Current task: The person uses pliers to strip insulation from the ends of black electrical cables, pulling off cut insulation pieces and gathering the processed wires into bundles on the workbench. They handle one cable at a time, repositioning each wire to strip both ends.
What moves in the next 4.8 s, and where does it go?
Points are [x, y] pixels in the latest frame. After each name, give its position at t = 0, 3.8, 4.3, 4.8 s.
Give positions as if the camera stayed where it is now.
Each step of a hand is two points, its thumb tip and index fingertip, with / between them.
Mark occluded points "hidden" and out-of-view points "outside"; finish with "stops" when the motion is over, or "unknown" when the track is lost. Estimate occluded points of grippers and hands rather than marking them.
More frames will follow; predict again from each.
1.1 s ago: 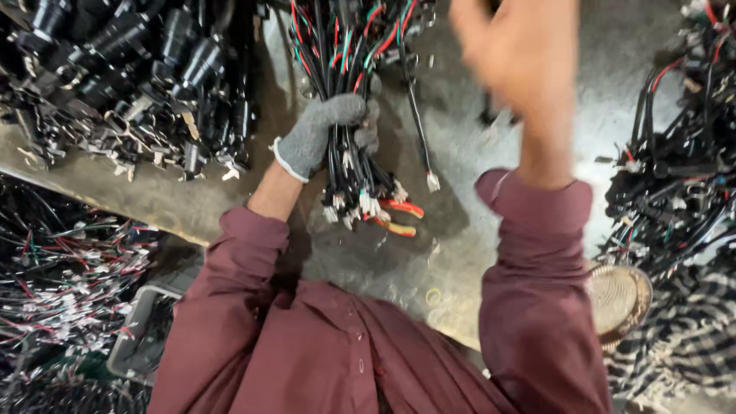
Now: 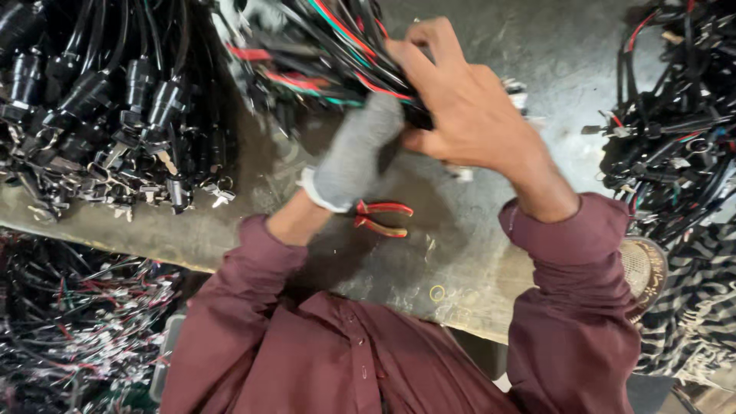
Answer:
bundle of black cables with ignition switches: [362, 69] [300, 214] stops
left hand: [384, 110]/[406, 86] [382, 230]/[388, 197] [370, 269]/[384, 240] [231, 313]/[194, 296]

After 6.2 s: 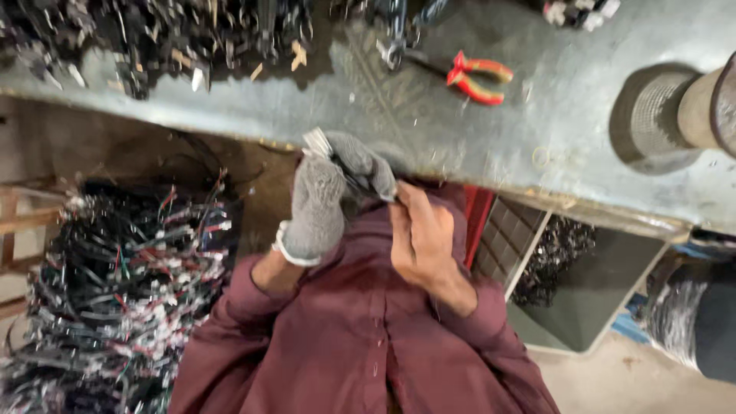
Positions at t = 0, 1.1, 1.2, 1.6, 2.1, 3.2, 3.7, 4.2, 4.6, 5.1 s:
red and yellow needle-nose pliers: [462, 74] [462, 74] [462, 74] [462, 74] [462, 74] [462, 74] [462, 74] [462, 74] [454, 81] [446, 132]
black cable with ignition switch: [351, 173] [460, 164] [455, 122] [368, 108] [345, 99] [398, 50] [382, 111] [406, 56] [436, 40] [466, 54]
left hand: [335, 170]/[356, 166] [429, 175]/[428, 162] [422, 136]/[421, 131] [410, 107]/[408, 87] [397, 117]/[404, 87] [416, 113]/[416, 78] [415, 138]/[422, 117] [422, 110]/[426, 82] [405, 103]/[415, 79] [441, 133]/[432, 73]
right hand: [396, 208]/[395, 191] [642, 136]/[600, 153] [602, 90]/[570, 97] [424, 122]/[425, 99] [414, 142]/[413, 112] [428, 118]/[415, 120] [416, 142]/[394, 129] [439, 113]/[436, 107] [442, 85]/[466, 53] [442, 122]/[438, 95]

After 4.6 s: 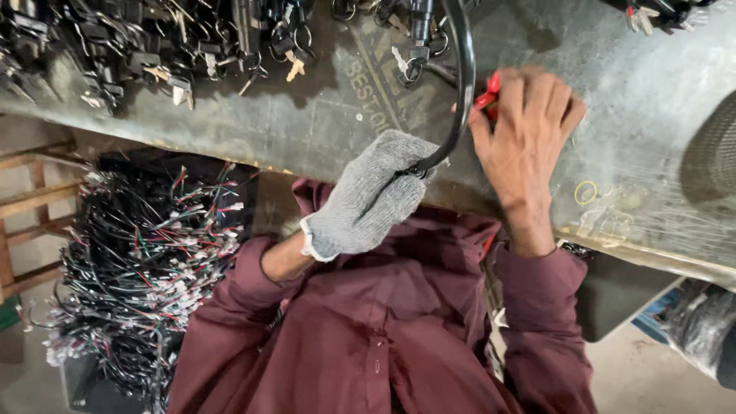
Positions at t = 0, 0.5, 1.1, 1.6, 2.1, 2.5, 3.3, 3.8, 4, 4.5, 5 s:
red and yellow needle-nose pliers: [489, 94] [471, 175] [454, 191] [444, 213] [444, 235] [439, 208] [478, 117] stops
black cable with ignition switch: [462, 103] [502, 128] [484, 134] [473, 162] [470, 248] [462, 178] hidden hidden hidden hidden hidden
black cable with ignition switch: hidden hidden hidden hidden hidden hidden hidden hidden hidden [426, 212] [455, 160]
left hand: [414, 183]/[429, 154] [456, 231]/[452, 150] [432, 222]/[427, 150] [379, 230]/[394, 193] [396, 291]/[413, 247] [387, 237]/[388, 198] [361, 127]/[366, 42] [357, 144]/[368, 91] [348, 150]/[360, 106] [308, 175]/[288, 131] [379, 244]/[392, 222]
right hand: [471, 114]/[507, 79] [464, 181]/[461, 153] [439, 186]/[449, 168] [419, 219]/[446, 217] [413, 226]/[428, 217] [418, 197]/[433, 187] unknown

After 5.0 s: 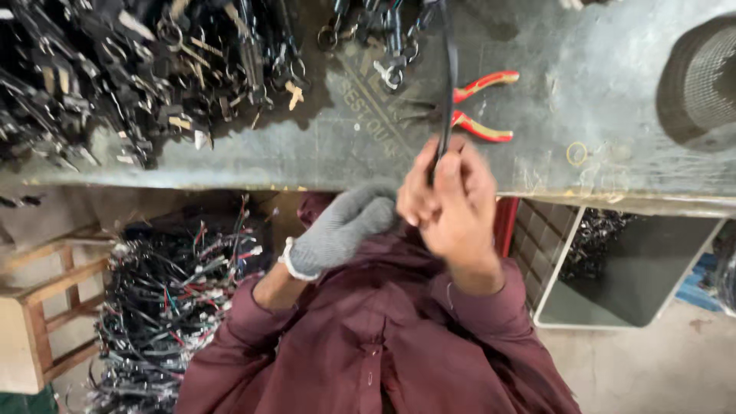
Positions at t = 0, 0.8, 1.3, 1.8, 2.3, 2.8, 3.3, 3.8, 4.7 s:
black cable with ignition switch: [444, 121] [403, 134] [484, 187] [323, 120] [332, 116] [324, 125] [347, 87] [355, 85] [400, 64]
left hand: [395, 214]/[404, 198] [382, 185]/[392, 177] [429, 199]/[428, 185] [392, 134]/[393, 116] [405, 145]/[397, 106] [407, 139]/[402, 115] [400, 132]/[401, 117] [426, 147]/[432, 119] [382, 108]/[390, 89]
right hand: [453, 173]/[430, 181] [434, 163]/[427, 142] [650, 145]/[611, 139] [402, 171]/[409, 140] [427, 161]/[420, 129] [410, 151]/[413, 119] [419, 136]/[417, 123] [425, 148]/[413, 140] [428, 126]/[459, 72]

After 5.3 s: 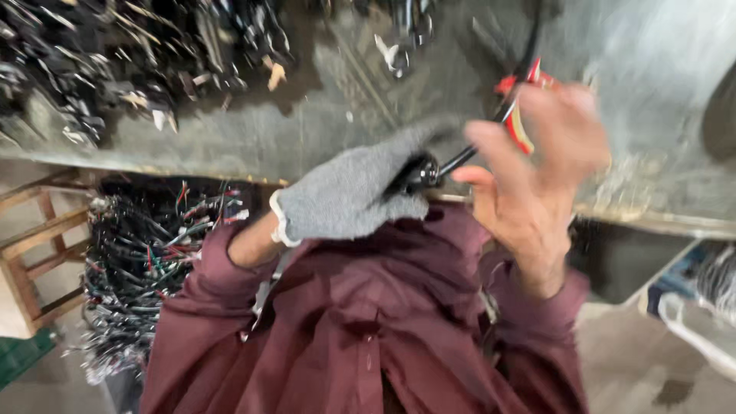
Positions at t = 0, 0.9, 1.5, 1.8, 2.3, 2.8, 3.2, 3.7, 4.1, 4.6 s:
black cable with ignition switch: [489, 129] [521, 117] [520, 125] [520, 117] [541, 103] [529, 118] [524, 115] [512, 116] [504, 128] [543, 138]
left hand: [433, 206]/[446, 114] [406, 164]/[415, 116] [401, 161]/[411, 117] [406, 163]/[417, 116] [405, 167]/[423, 120] [401, 179]/[416, 130] [392, 172]/[405, 126] [397, 178]/[402, 126] [398, 184]/[402, 139] [405, 178]/[416, 161]
right hand: [461, 147]/[499, 122] [444, 139]/[442, 136] [425, 140]/[431, 136] [426, 150]/[432, 137] [433, 144]/[444, 133] [455, 149]/[445, 150] [439, 152]/[434, 146] [418, 157]/[419, 140] [422, 168]/[411, 156] [438, 177]/[439, 163]

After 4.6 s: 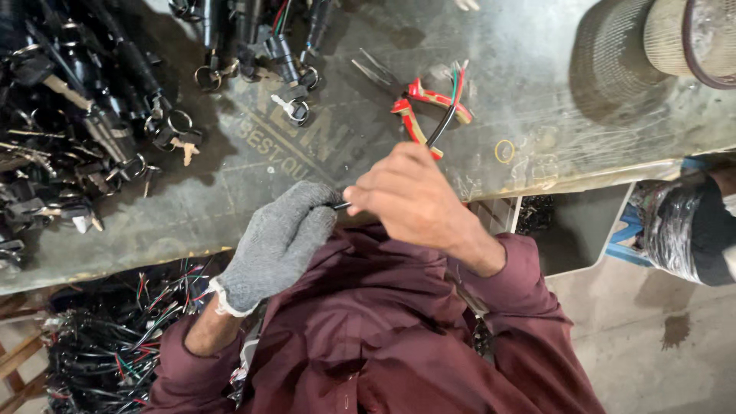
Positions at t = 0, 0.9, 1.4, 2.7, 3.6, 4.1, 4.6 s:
red and yellow needle-nose pliers: [412, 99] [451, 166] [365, 191] [370, 202] [355, 190] [369, 133] [369, 133]
black cable with ignition switch: [428, 147] [375, 134] [384, 158] [382, 139] [388, 124] hidden hidden
left hand: [323, 215]/[330, 197] [298, 205]/[317, 174] [314, 246]/[315, 208] [324, 229]/[323, 182] [305, 227]/[294, 173] [32, 130]/outside [276, 163]/[232, 98]
right hand: [352, 205]/[345, 195] [392, 181]/[394, 167] [326, 189]/[357, 177] [353, 215]/[368, 196] [336, 183]/[362, 169] unknown

